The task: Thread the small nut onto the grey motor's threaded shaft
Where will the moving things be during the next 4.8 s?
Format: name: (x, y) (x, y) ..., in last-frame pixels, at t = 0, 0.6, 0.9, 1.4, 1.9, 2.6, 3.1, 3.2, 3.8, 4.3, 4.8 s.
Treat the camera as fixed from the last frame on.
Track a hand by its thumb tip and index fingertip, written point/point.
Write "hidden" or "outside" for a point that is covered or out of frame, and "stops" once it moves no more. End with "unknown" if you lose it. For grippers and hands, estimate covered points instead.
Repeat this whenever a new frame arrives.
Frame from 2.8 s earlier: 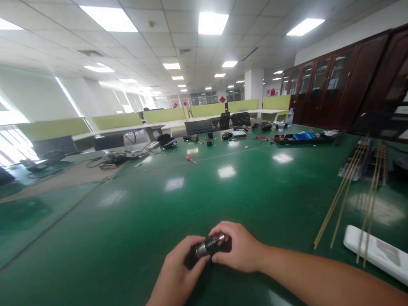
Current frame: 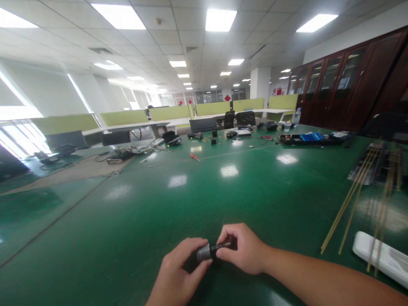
grey motor with threaded shaft: (205, 252) (204, 253) (204, 253) (204, 253) (203, 252) (201, 251) (200, 250) stops
right hand: (218, 256)/(220, 251) (219, 255)/(221, 250) (219, 255)/(222, 249) (220, 254)/(223, 250) (220, 253)/(222, 249) (221, 250)/(222, 247) (221, 247)/(223, 245) (221, 247)/(223, 245) (222, 246)/(225, 244) stops

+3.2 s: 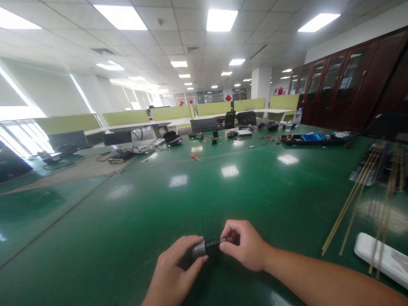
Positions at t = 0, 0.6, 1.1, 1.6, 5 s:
right hand: (221, 247)/(224, 245) (222, 246)/(225, 244) (223, 245)/(225, 243) (224, 244)/(226, 243) (226, 289)/(212, 274)

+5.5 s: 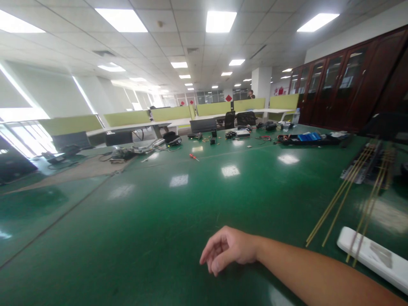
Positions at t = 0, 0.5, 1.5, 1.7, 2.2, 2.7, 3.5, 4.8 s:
grey motor with threaded shaft: hidden (169, 242) (204, 239) stops
right hand: (213, 277)/(202, 265) (215, 248)/(211, 244) (214, 245)/(208, 235) (214, 246)/(211, 240) (211, 239)/(211, 241) stops

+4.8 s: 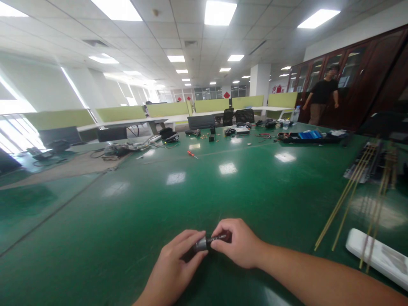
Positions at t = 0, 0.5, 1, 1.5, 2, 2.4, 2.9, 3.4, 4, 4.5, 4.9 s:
grey motor with threaded shaft: (202, 244) (202, 245) (201, 244) (199, 244) (199, 243) (198, 242) (197, 242) stops
left hand: (201, 249)/(207, 236) (201, 250)/(206, 236) (201, 250)/(206, 237) (200, 251)/(204, 235) (199, 249)/(203, 236) (198, 248)/(203, 234) (197, 248)/(201, 234) stops

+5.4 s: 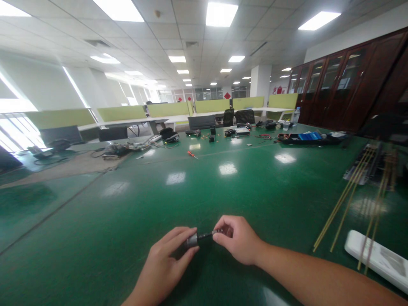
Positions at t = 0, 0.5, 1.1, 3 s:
left hand: (194, 246)/(198, 233) (193, 246)/(197, 233) (192, 246)/(196, 232) (200, 276)/(197, 244)
right hand: (215, 238)/(215, 237) (215, 237)/(216, 237) (216, 238)/(217, 236) (207, 242)/(213, 246)

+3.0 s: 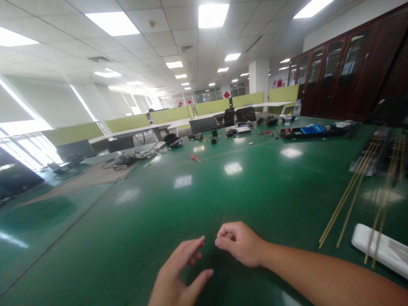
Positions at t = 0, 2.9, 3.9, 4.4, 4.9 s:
right hand: (213, 243)/(220, 247) (220, 247)/(222, 243) (226, 252)/(220, 242) (225, 251)/(221, 243) (223, 249)/(221, 245)

